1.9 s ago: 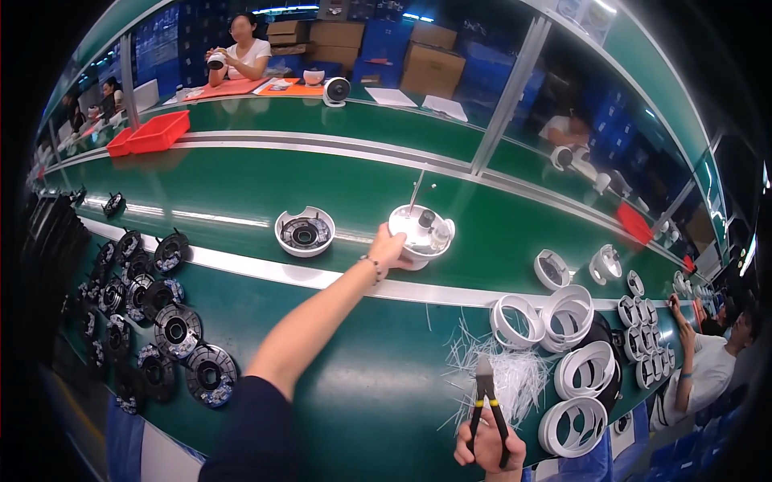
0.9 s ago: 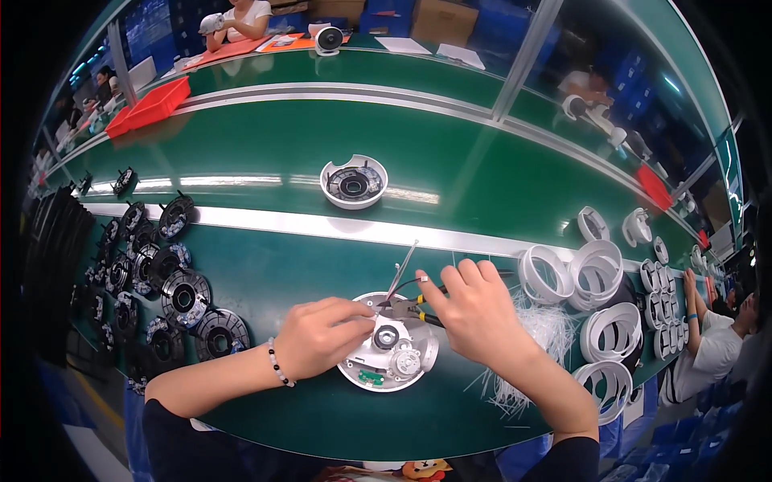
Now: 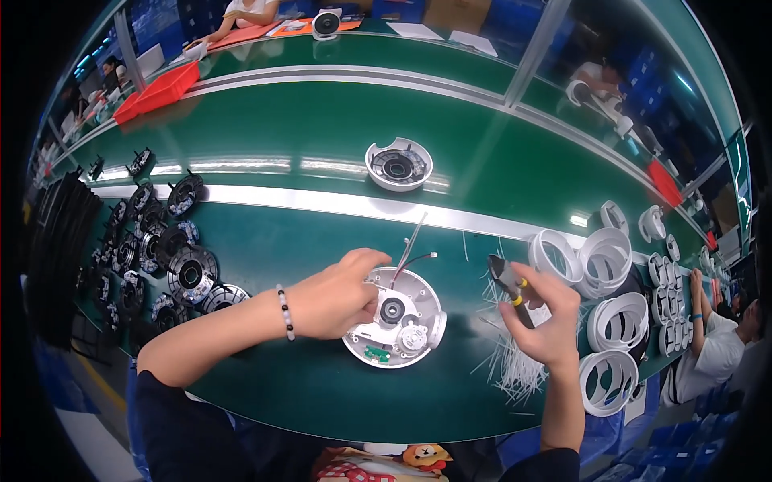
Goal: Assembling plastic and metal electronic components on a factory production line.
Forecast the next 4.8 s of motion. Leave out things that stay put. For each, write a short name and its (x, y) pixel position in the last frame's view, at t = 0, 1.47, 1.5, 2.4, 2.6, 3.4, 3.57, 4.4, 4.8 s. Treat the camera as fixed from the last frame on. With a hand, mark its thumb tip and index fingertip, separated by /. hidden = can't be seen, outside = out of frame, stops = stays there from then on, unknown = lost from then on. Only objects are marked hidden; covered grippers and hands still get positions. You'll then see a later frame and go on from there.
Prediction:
white camera housing with wires: (393, 318) (359, 164) (354, 159) (396, 155) stops
black and yellow cutting pliers: (514, 289) (383, 204) (381, 200) (368, 322) stops
black disc with circuit board: (226, 302) (226, 302) (226, 302) (237, 299) (290, 303) (268, 272) (266, 271) (255, 258) (257, 267)
white plastic ring shell: (608, 382) (608, 382) (608, 382) (608, 382) (596, 385) (363, 260) (352, 270) (332, 275) (266, 266)
left hand: (366, 317)/(363, 308) outside outside (221, 291)/(218, 274) (270, 286)/(277, 274) (248, 278)/(244, 255) (248, 278)/(244, 256) (237, 257)/(238, 243) (242, 264)/(253, 247)
right hand: (509, 307)/(516, 268) (371, 227)/(372, 213) (370, 226)/(371, 213) (557, 390)/(571, 382) (621, 402)/(630, 399) (356, 230)/(347, 228) (335, 247)/(325, 236) (324, 317)/(341, 227) (261, 310)/(293, 219)

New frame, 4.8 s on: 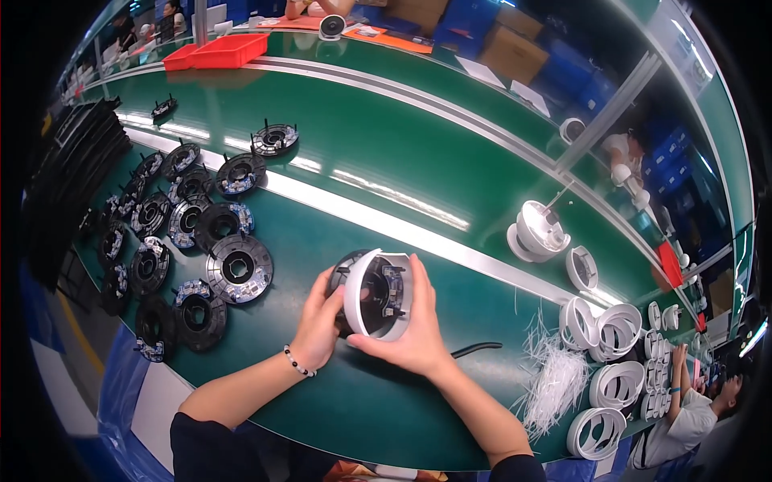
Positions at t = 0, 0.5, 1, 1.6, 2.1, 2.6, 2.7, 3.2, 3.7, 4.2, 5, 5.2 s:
black disc with circuit board: (362, 293) (339, 296) (345, 295) (342, 291) (336, 294) (456, 289) (481, 259) (546, 232) stops
white plastic ring shell: (379, 296) (369, 299) (356, 298) (344, 292) (338, 293) (447, 290) (479, 255) (546, 232) stops
black disc with circuit board: (275, 139) (275, 139) (275, 139) (275, 139) (275, 139) (275, 139) (275, 139) (275, 139) (391, 181) (387, 247) (390, 297) (385, 293)
white plastic ring shell: (578, 323) (578, 323) (578, 323) (578, 323) (578, 323) (578, 323) (578, 323) (575, 322) (457, 287) (460, 257) (387, 275) (382, 287)
left hand: (343, 285)/(353, 267) (315, 254)/(364, 261) (316, 263)/(362, 265) (313, 257)/(361, 258) (305, 253)/(369, 262) (372, 244)/(405, 246) (386, 209)/(413, 212) (447, 183)/(429, 173) (362, 175)/(345, 143) (354, 246)/(349, 228) (332, 246)/(382, 247) (332, 238)/(379, 248)
right hand: (358, 339)/(421, 256) (360, 359)/(397, 248) (341, 351)/(395, 253) (335, 343)/(388, 247) (335, 340)/(394, 247) (369, 324)/(444, 259) (408, 320)/(482, 266) (570, 338)/(572, 338) (456, 333)/(469, 316) (429, 284)/(492, 234) (353, 316)/(419, 235) (365, 332)/(409, 235)

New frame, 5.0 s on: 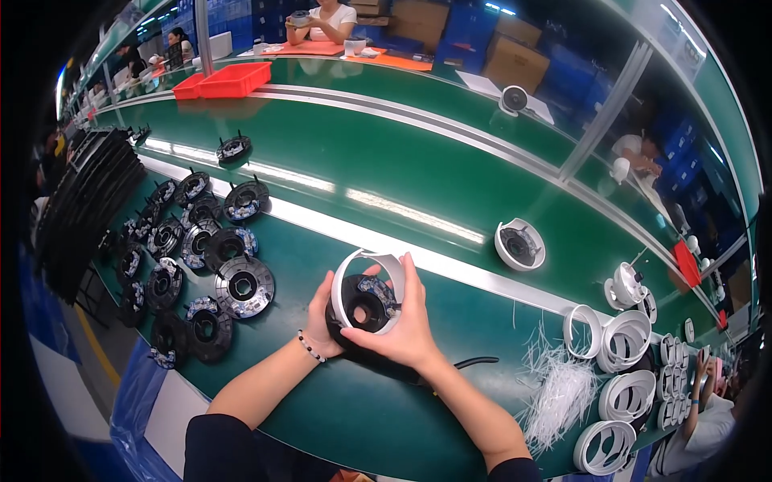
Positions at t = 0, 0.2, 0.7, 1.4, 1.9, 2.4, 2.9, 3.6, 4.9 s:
black disc with circuit board: (361, 312) (355, 309) (352, 316) (351, 311) (445, 249) (469, 236) stops
white plastic ring shell: (368, 293) (363, 304) (349, 316) (349, 311) (458, 248) (470, 235) stops
black disc with circuit board: (244, 286) (244, 286) (244, 286) (244, 286) (244, 286) (244, 286) (250, 286) (359, 308) (360, 303)
white plastic ring shell: (583, 331) (583, 331) (583, 331) (583, 331) (583, 331) (583, 328) (487, 313) (445, 296) (383, 298)
left hand: (328, 267)/(378, 268) (329, 259)/(376, 268) (342, 268)/(380, 279) (334, 267)/(379, 279) (373, 212)/(399, 217) (404, 189)/(398, 184) (249, 287)/(258, 254) (352, 292)/(343, 264) (347, 290)/(345, 285)
right hand: (348, 333)/(411, 254) (358, 348)/(401, 255) (353, 361)/(385, 271) (358, 359)/(389, 266) (439, 325)/(491, 270) (567, 329)/(576, 333) (500, 349)/(507, 341) (468, 304)/(470, 299) (369, 328)/(420, 260)

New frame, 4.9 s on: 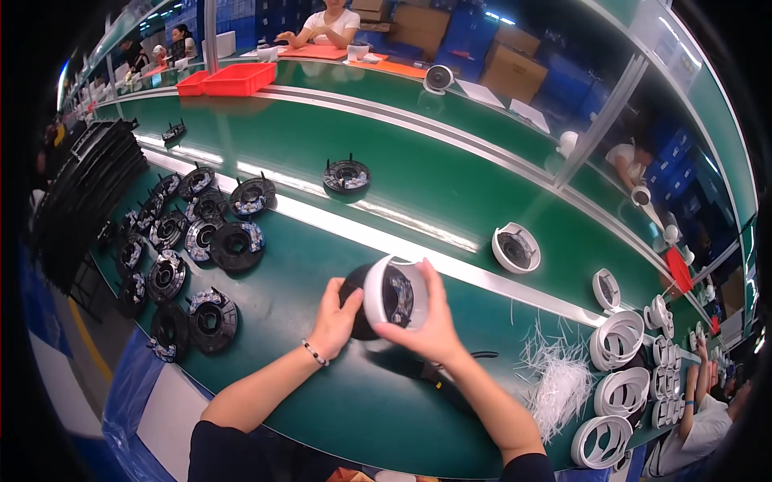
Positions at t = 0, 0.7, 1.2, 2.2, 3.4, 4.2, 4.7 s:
black disc with circuit board: (372, 301) (353, 300) (357, 298) (364, 298) (449, 205) stops
white plastic ring shell: (397, 296) (383, 286) (372, 292) (364, 299) (450, 204) stops
black disc with circuit board: (346, 176) (346, 176) (346, 176) (346, 176) (346, 176) (368, 248) (360, 272)
white plastic ring shell: (618, 339) (618, 339) (618, 339) (618, 339) (620, 338) (437, 315) (426, 313)
left hand: (360, 288)/(357, 284) (323, 273)/(370, 269) (323, 273)/(365, 265) (335, 277)/(374, 271) (437, 186)/(440, 173) (352, 245)/(347, 226) (345, 272)/(337, 250)
right hand: (384, 326)/(434, 259) (362, 331)/(413, 249) (355, 340)/(405, 254) (348, 347)/(395, 264) (645, 331)/(648, 333) (418, 316)/(420, 310) (423, 349)/(435, 276)

